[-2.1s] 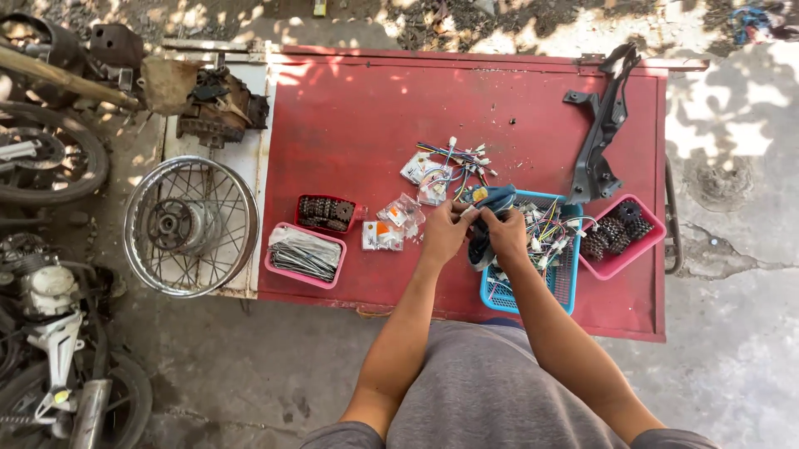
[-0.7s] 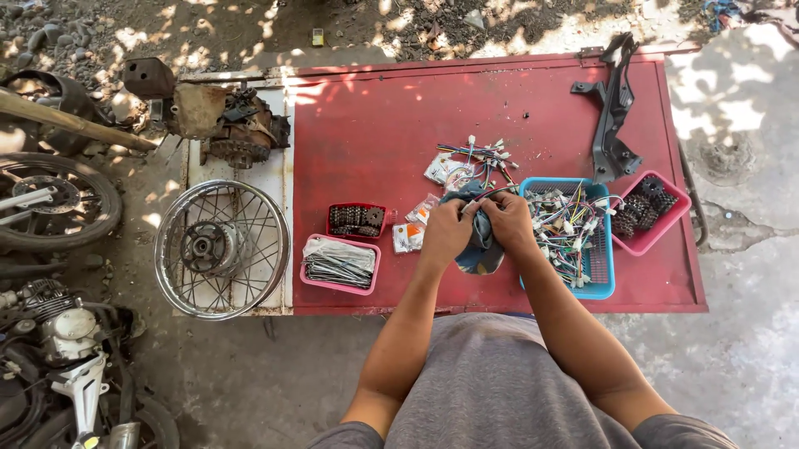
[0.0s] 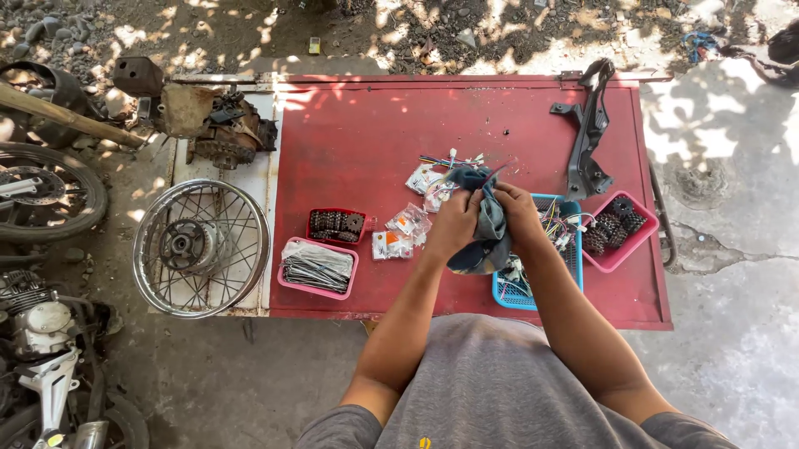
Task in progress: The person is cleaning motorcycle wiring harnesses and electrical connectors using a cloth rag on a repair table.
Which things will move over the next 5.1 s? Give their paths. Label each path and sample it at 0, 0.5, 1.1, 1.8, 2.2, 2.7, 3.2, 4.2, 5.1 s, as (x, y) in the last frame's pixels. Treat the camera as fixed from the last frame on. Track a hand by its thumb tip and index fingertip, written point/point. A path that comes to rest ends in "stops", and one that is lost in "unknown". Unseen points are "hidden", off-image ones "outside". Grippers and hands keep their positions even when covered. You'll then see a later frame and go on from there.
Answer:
blue cloth rag: (484, 224) (502, 212) (508, 216) (508, 210) (539, 198) (494, 210) (493, 206) (513, 204) (462, 225)
wire harness with white connector, red and blue wires: (494, 175) (510, 181) (520, 171) (515, 182) (491, 154) (508, 166) (512, 165) (529, 173) (472, 171)
left hand: (480, 191)/(479, 213) (493, 195)/(490, 212) (508, 184)/(504, 195) (500, 199)/(501, 190) (481, 176)/(479, 173) (494, 184)/(487, 173) (489, 188)/(490, 173) (514, 193)/(510, 183) (453, 196)/(465, 184)
right hand: (489, 190)/(485, 186) (512, 185)/(509, 185) (511, 181)/(512, 183) (522, 185)/(518, 187) (563, 167)/(557, 172) (500, 180)/(495, 174) (502, 179)/(495, 178) (517, 172)/(519, 179) (465, 196)/(457, 203)

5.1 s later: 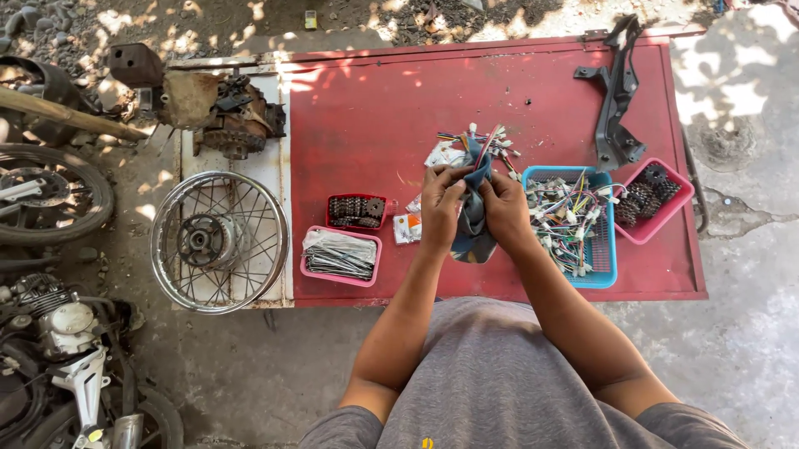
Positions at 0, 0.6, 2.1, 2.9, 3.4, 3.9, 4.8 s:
blue cloth rag: (473, 210) (423, 200) (510, 198) (584, 190) (637, 159) (511, 196) (452, 210)
wire harness with white connector, red and blue wires: (482, 152) (393, 197) (446, 160) (521, 130) (540, 185) hidden hidden
left hand: (463, 180)/(475, 167) (421, 189)/(419, 178) (461, 160)/(457, 159) (528, 141)/(531, 139) (544, 183)/(543, 184) (492, 182)/(482, 166) (431, 225)/(441, 208)
right hand: (474, 179)/(466, 187) (418, 201)/(423, 184) (514, 181)/(512, 182) (605, 159)/(590, 169) (693, 125)/(664, 142) (517, 166)/(511, 169) (485, 234)/(488, 211)

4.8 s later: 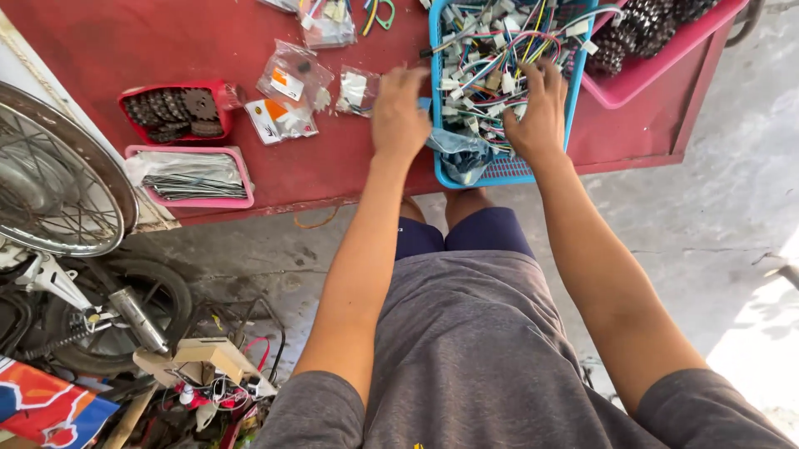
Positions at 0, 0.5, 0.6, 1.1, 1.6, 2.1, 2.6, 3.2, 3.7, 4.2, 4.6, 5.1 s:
blue cloth rag: (457, 150) (457, 150) (457, 150) (457, 143) (429, 129) (425, 101) (401, 132) (393, 89) stops
left hand: (409, 109)/(424, 73) (450, 130)/(473, 103) (452, 139)/(469, 121) (442, 128)/(421, 121) (375, 130)/(375, 105) (377, 63)/(348, 62) (329, 114)/(333, 111) (439, 129)/(446, 103) (445, 96)/(457, 40) (421, 38)/(403, 8) (439, 47)/(428, 48) (444, 72)/(440, 75)
right hand: (511, 110)/(521, 63) (496, 132)/(497, 96) (494, 152)/(493, 120) (469, 153)/(478, 86) (480, 134)/(482, 87) (478, 153)/(478, 124) (482, 145)/(479, 110) (488, 117)/(488, 106) (498, 100)/(490, 58) (545, 62)/(566, 38) (522, 48)/(524, 52) (488, 73)/(484, 64)

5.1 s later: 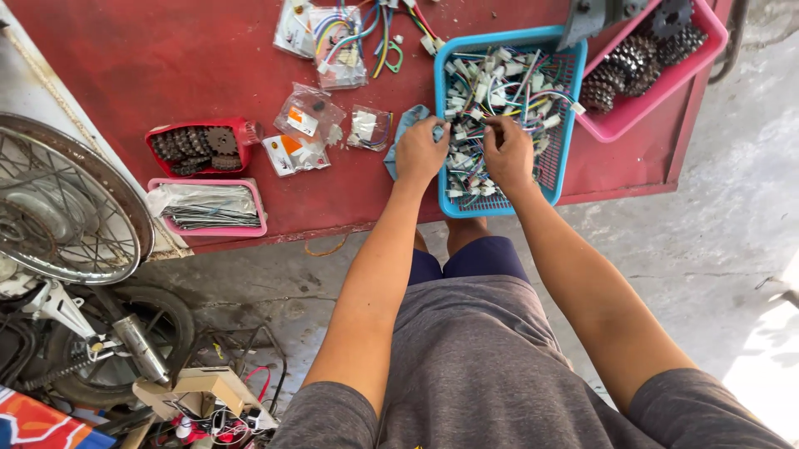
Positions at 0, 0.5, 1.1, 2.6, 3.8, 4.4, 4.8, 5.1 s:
blue cloth rag: (404, 135) (404, 135) (396, 144) outside outside (154, 414) (244, 372) outside
wire harness with cream connector, yellow and black wires: hidden hidden (400, 86) (244, 251) (168, 309) (153, 243) (208, 225) (67, 329)
left hand: (448, 127)/(443, 128) (398, 123)/(401, 103) (389, 94)/(392, 84) (299, 281)/(303, 275) outside/(52, 233) (186, 282)/(156, 278) (171, 260)/(195, 228) (62, 259)/(97, 255)
right hand: (489, 130)/(485, 122) (416, 88)/(409, 79) (402, 86)/(399, 78) (335, 268)/(320, 267) (275, 361)/(326, 372) (259, 225)/(265, 237) (282, 221)/(252, 219) (193, 392)/(262, 399)

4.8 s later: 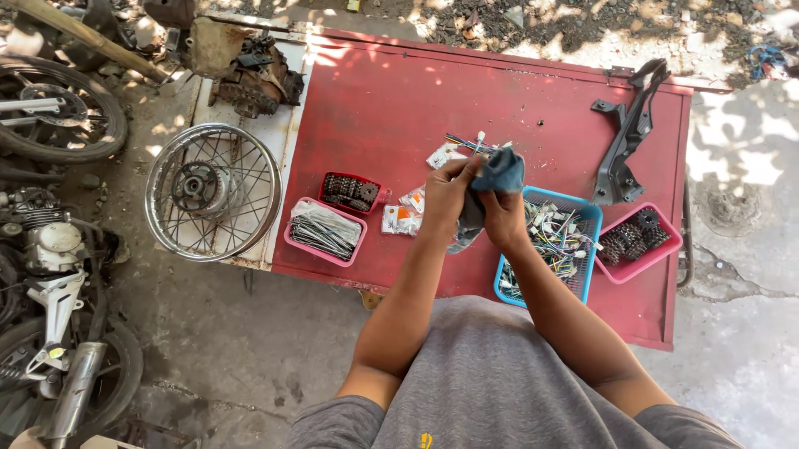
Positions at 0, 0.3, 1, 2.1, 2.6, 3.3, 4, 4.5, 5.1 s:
blue cloth rag: (492, 185) (479, 170) (496, 163) (520, 173) (531, 173) (521, 178) (507, 188) (514, 177) (509, 184)
wire harness with cream connector, yellow and black wires: (476, 168) (458, 153) (475, 149) (494, 194) (494, 204) (493, 174) (470, 188) (492, 183) (490, 169)
left hand: (483, 157)/(484, 160) (461, 144)/(472, 146) (490, 155)/(483, 145) (506, 170)/(492, 164) (512, 195)/(501, 170) (490, 181)/(490, 170) (493, 187)/(500, 177) (497, 189)/(501, 174) (484, 181)/(484, 175)
right hand: (482, 189)/(473, 184) (476, 181)/(481, 205) (477, 181)/(482, 181) (505, 173)/(502, 179) (524, 163)/(512, 174) (527, 150)/(517, 155) (502, 182)/(503, 182) (510, 176)/(507, 180) (526, 165)/(525, 152)

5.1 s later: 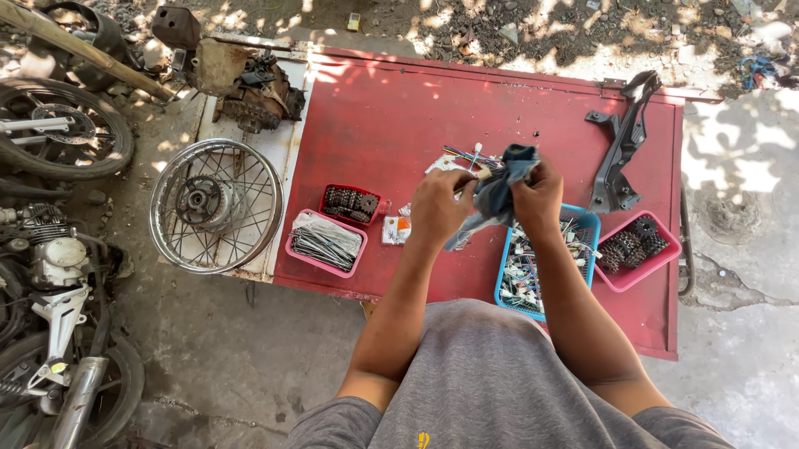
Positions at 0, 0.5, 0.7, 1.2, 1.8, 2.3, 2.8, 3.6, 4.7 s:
blue cloth rag: (498, 191) (479, 198) (478, 204) (497, 189) (463, 240) (442, 225) (560, 223) outside (488, 234)
wire harness with cream connector, yellow and black wires: (478, 176) (471, 178) (469, 183) (466, 169) (470, 179) (422, 174) (528, 192) hidden hidden
left hand: (473, 188)/(472, 183) (466, 184)/(470, 185) (469, 185)/(476, 193) (458, 172)/(472, 183) (461, 174)/(469, 183) (421, 166)/(424, 166) (507, 187)/(506, 195) (607, 224)/(589, 211) (470, 212)/(469, 215)
right hand: (513, 171)/(512, 160) (478, 178)/(478, 182) (480, 178)/(481, 182) (518, 156)/(498, 168) (460, 200)/(454, 210) (434, 209)/(438, 225) (578, 202)/(573, 211) outside (496, 237)/(495, 222)

